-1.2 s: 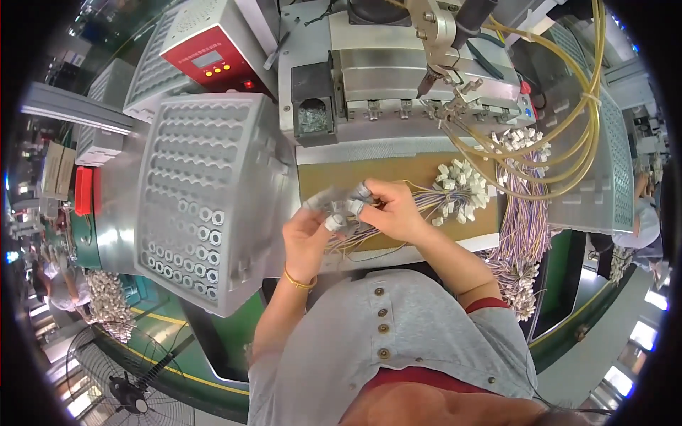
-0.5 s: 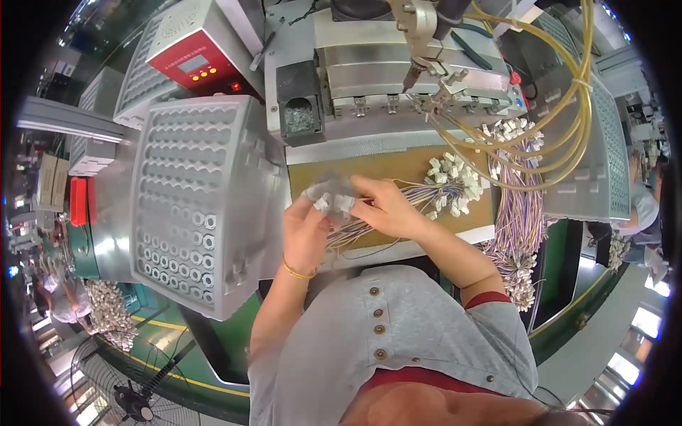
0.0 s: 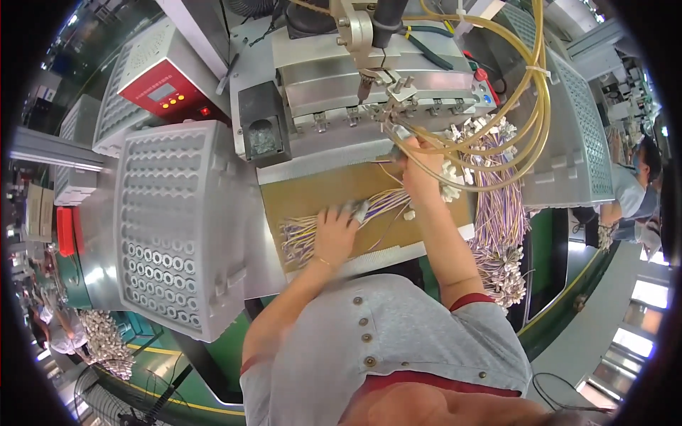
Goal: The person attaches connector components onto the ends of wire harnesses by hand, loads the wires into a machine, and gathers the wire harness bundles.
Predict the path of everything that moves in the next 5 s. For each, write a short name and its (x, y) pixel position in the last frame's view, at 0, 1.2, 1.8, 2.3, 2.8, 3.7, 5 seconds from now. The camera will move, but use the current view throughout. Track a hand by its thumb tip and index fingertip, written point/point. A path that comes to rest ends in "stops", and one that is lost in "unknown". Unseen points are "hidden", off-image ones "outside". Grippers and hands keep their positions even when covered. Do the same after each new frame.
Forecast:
purple and yellow wire harness with white plug: (392, 175) (372, 159) stops
purple and yellow wire harness with white plug: hidden hidden (317, 202) (325, 207) (320, 200) (364, 207) (387, 165)
small round metal component: (396, 149) (381, 115) (381, 115) (381, 115) (381, 115) (381, 115) hidden
small round metal component: hidden hidden hidden (142, 248) (283, 227) (330, 209) hidden
left hand: (352, 230)/(358, 214) (291, 256)/(296, 247) (298, 226)/(292, 201) (160, 245)/(151, 240) (283, 233)/(274, 210) (320, 213)/(325, 194) (282, 196)/(282, 192)
right hand: (399, 136)/(400, 139) (313, 221)/(306, 211) (338, 214)/(329, 194) (356, 206)/(356, 206) (336, 213)/(331, 205) (347, 215)/(348, 212) (367, 184)/(367, 176)

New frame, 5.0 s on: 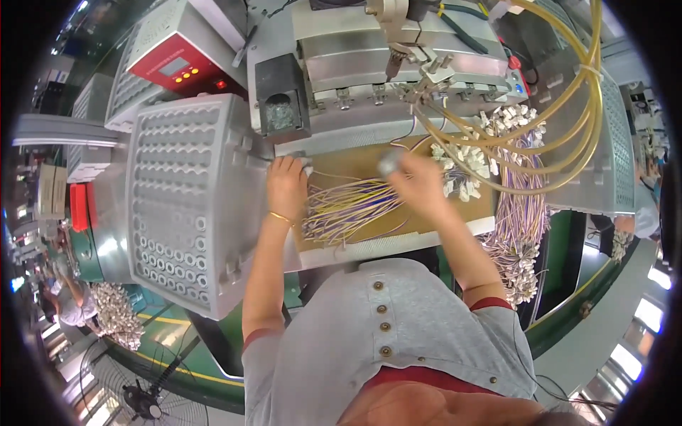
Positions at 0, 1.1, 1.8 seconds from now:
purple and yellow wire harness with white plug: (357, 178) (342, 184) (356, 184)
small round metal component: hidden (167, 220) (337, 207)
left hand: (302, 172)/(302, 168) (174, 224)/(162, 215) (338, 214)/(331, 186)
right hand: (392, 166)/(393, 158) (358, 192)/(352, 187) (357, 201)/(359, 198)

